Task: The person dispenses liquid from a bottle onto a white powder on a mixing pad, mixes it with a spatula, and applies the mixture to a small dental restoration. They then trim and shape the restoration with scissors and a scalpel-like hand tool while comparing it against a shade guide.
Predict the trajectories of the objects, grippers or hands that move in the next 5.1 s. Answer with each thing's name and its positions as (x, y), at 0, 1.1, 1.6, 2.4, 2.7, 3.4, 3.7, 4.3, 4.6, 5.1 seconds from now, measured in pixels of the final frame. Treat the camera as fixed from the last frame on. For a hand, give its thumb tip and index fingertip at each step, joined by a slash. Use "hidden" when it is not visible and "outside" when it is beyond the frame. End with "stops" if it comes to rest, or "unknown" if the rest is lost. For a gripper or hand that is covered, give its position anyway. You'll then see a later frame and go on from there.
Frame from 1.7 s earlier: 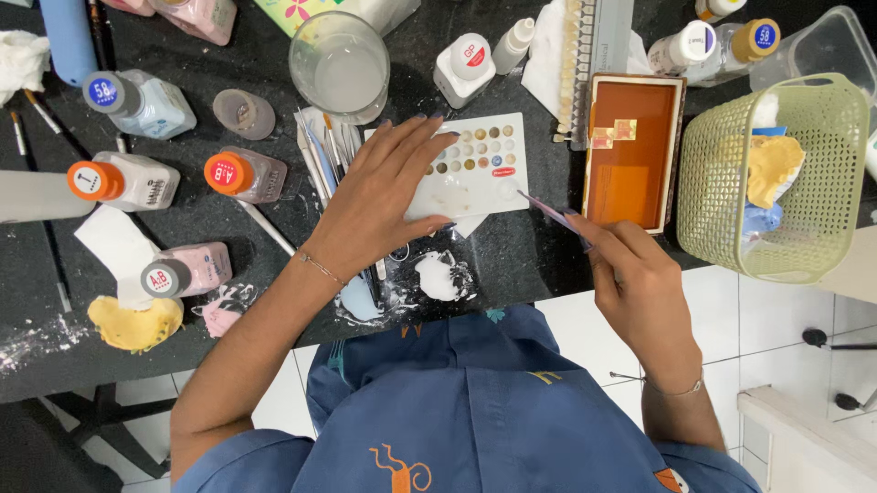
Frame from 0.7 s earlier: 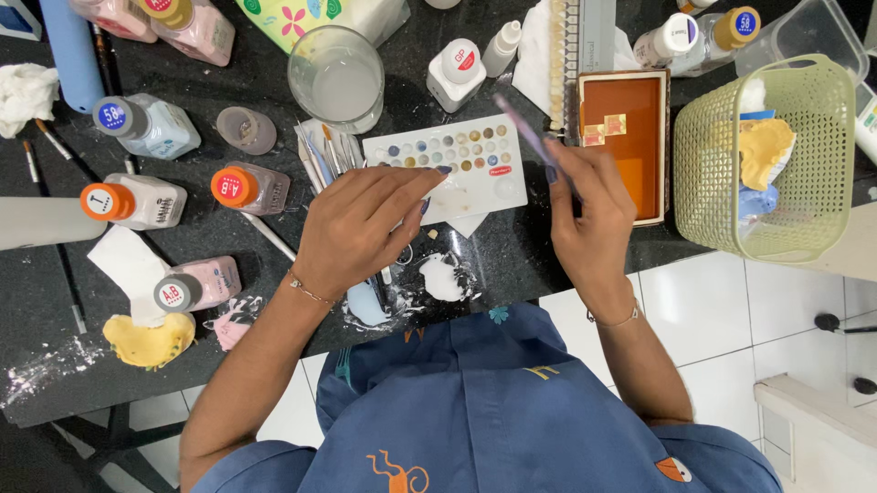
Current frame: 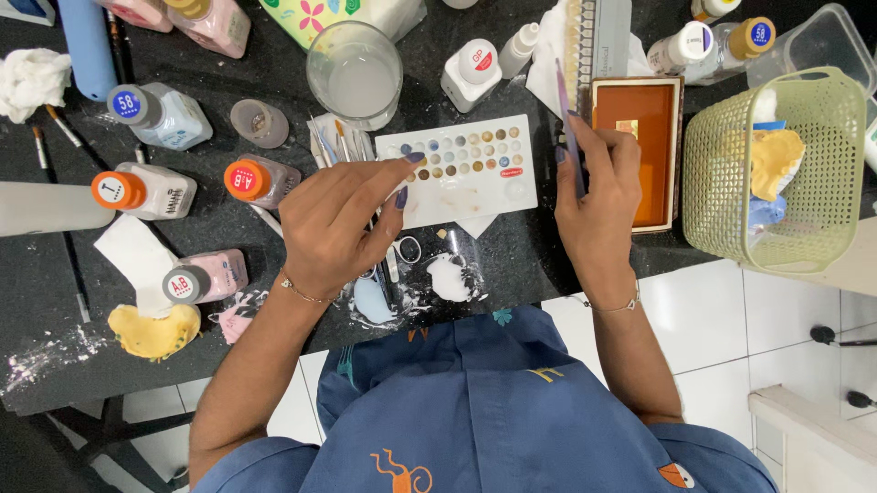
purple plastic spatula: (569, 126) (533, 138) stops
white brush with black end: hidden hidden hidden hidden (341, 204) (341, 204) (341, 204) (325, 193) (329, 208) (398, 253)
steel scissor-handled forceps: (381, 226) (381, 226) (381, 226) (362, 220) (323, 210) (312, 205) (309, 212) (301, 216) stops
light blue hooked hand tool: (335, 174) (335, 174) (335, 174) (335, 174) (298, 177) (285, 188) stops
left hand: (394, 192)/(405, 162) (337, 161)/(322, 168) (236, 181)/(229, 189) (362, 236)/(364, 194) (336, 251)/(349, 210) (346, 239)/(331, 221) (349, 233)/(337, 227) (348, 225)/(329, 239) (348, 241)/(331, 254) (382, 289)/(389, 294)
right hand: (568, 161)/(574, 122) (590, 65)/(607, 9) (467, 204)/(461, 191) (433, 289)/(417, 264) (446, 282)/(430, 257) (419, 291)/(390, 272) (421, 291)/(393, 272) (414, 294)/(397, 272) (413, 299)/(383, 279) (395, 328)/(381, 344)

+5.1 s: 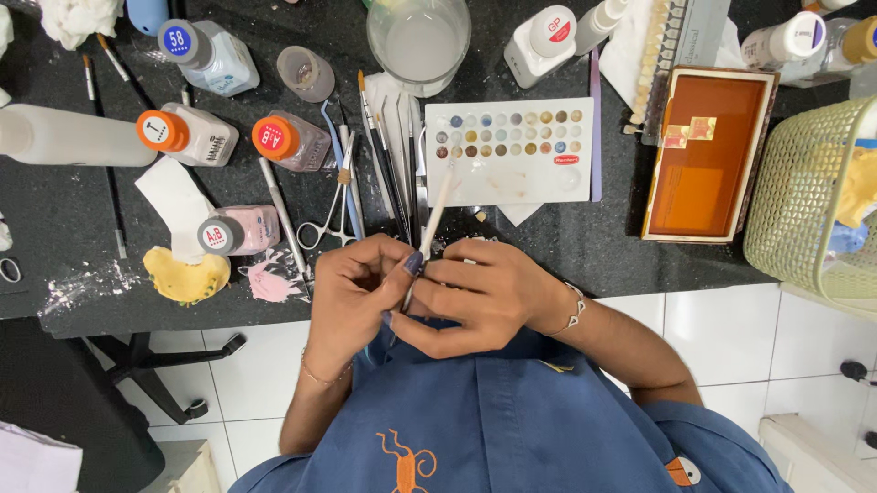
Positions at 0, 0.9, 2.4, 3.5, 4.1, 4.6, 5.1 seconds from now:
white brush with black end: (432, 230) (503, 68) (474, 246) (666, 119) (690, 112) (669, 128) (674, 98)
small white spray bottle: (599, 25) (599, 25) (599, 25) (599, 25) (599, 25) (618, 78) (637, 129)
left hand: (409, 264)/(416, 270) (414, 200)/(408, 176) (374, 165)/(356, 161) (387, 168)/(376, 153) (412, 168)/(402, 151) (579, 40)/outside (619, 131)/(653, 113)
right hand: (419, 306)/(404, 320) (507, 81)/(500, 68) (511, 274)/(514, 273) (701, 157)/(691, 140) (699, 158)/(691, 137) (681, 155)/(657, 149) (621, 159)/(681, 146)

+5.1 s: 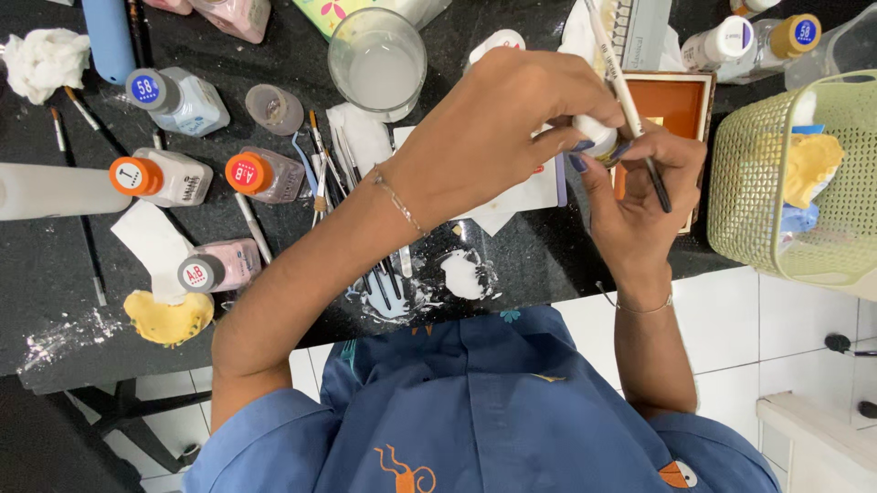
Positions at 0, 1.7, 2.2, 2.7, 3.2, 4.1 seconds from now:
white brush with black end: (626, 103) (621, 5) (800, 38) (731, 109) (669, 111) (624, 115)
small white spray bottle: (593, 136) (545, 44) stops
translucent squeeze bottle with nozzle: hidden hidden (698, 128) (657, 164) (573, 180) (551, 179)
right hand: (586, 163)/(639, 146) (568, 38)/(608, 37) (796, 156)/(767, 125) (696, 182)/(735, 174) (570, 207)/(655, 198) (545, 205)/(619, 194)

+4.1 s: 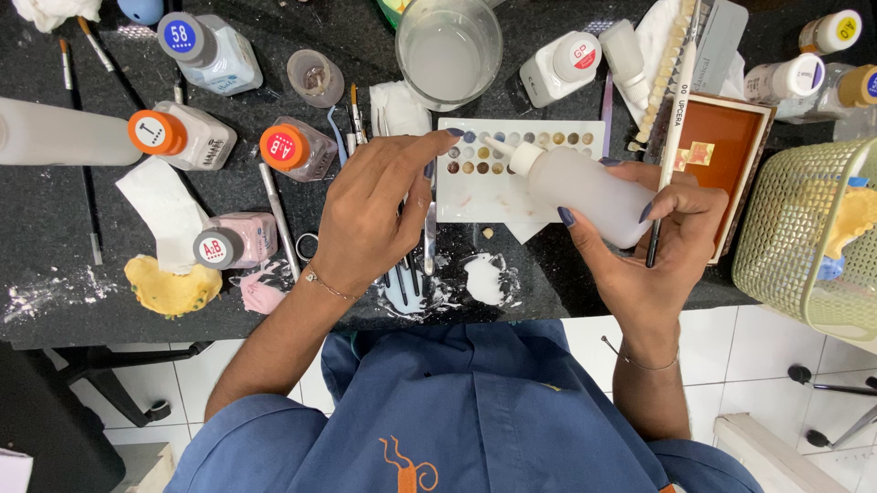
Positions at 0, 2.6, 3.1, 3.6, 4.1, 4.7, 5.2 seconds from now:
white brush with black end: (673, 137) (496, 223) (488, 241) (482, 244) (485, 236) (484, 233) (484, 246)
small dental crown: (488, 233) hidden hidden hidden hidden hidden (427, 256)
right hand: (573, 215)/(653, 217) (527, 244)/(518, 230) (508, 264)/(496, 250) (494, 268)/(489, 248) (487, 254)/(487, 240) (494, 250)/(494, 235) (487, 258)/(489, 246)

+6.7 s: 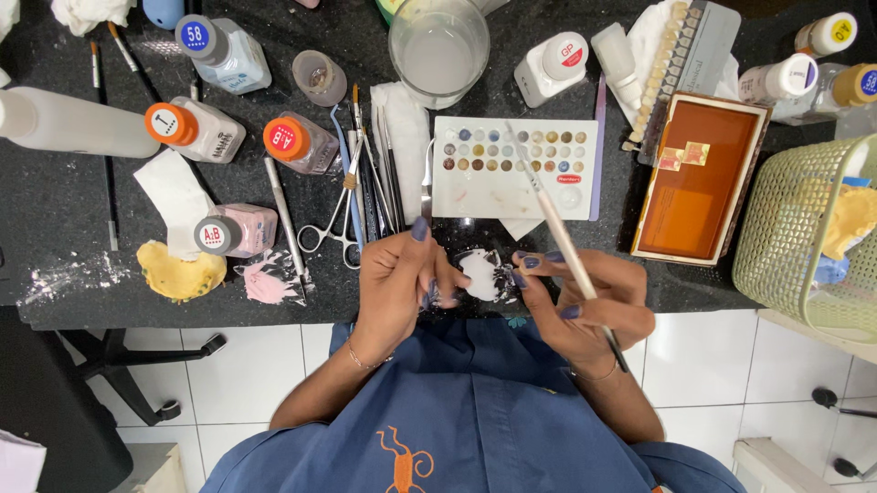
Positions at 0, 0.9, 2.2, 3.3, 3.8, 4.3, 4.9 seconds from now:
white brush with black end: (565, 244) (551, 259) (614, 223) (624, 216) stops
curved steel tweezers: (426, 194) (426, 194) (426, 194) (426, 194) (471, 233) (518, 266) (535, 279)
small dental crown: (532, 262) (509, 267) (508, 329) (393, 234) (389, 226) (432, 238) (458, 256)
left hand: (432, 238)/(443, 261) (494, 278)/(502, 260) (491, 334)/(509, 297) (379, 236)/(380, 219) (376, 226)/(383, 219) (427, 252)/(426, 227) (444, 262)/(452, 241)
right hand: (520, 285)/(578, 296) (520, 283)/(560, 305) (573, 276)/(602, 249) (418, 233)/(429, 220) (478, 269)/(487, 202) (525, 288)/(518, 250) (571, 294)/(575, 270)

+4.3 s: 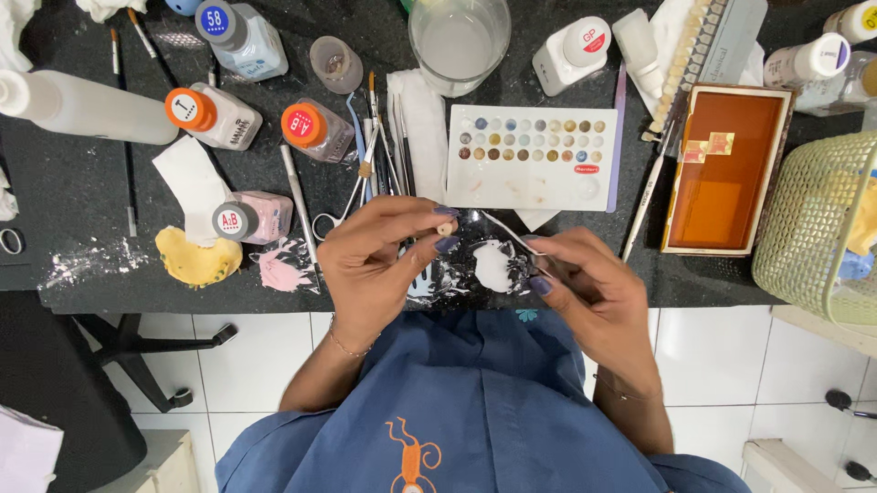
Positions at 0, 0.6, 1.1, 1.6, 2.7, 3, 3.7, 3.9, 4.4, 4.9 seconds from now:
curved steel tweezers: (534, 256) (551, 270) (540, 275) (536, 264) (626, 116) (520, 35) (573, 40) (532, 198) (466, 257) (498, 262)
small dental crown: (445, 229) (471, 247) (477, 215) (487, 218) (431, 201) hidden hidden hidden hidden hidden
left hand: (440, 243)/(440, 218) (456, 253)/(465, 233) (463, 221)/(474, 211) (470, 223)/(481, 212) (430, 212)/(433, 190) (439, 231)/(443, 216) (393, 207)/(395, 197) (381, 195)/(383, 185) (412, 180)/(417, 167) (405, 199)/(397, 182)
right hand: (537, 281)/(532, 243) (585, 287)/(590, 263) (534, 281)/(539, 263) (526, 272)/(533, 256) (623, 170)/(621, 130) (521, 67)/(528, 27) (604, 71)/(606, 46) (572, 224)/(567, 200) (498, 304)/(490, 292) (525, 281)/(529, 249)

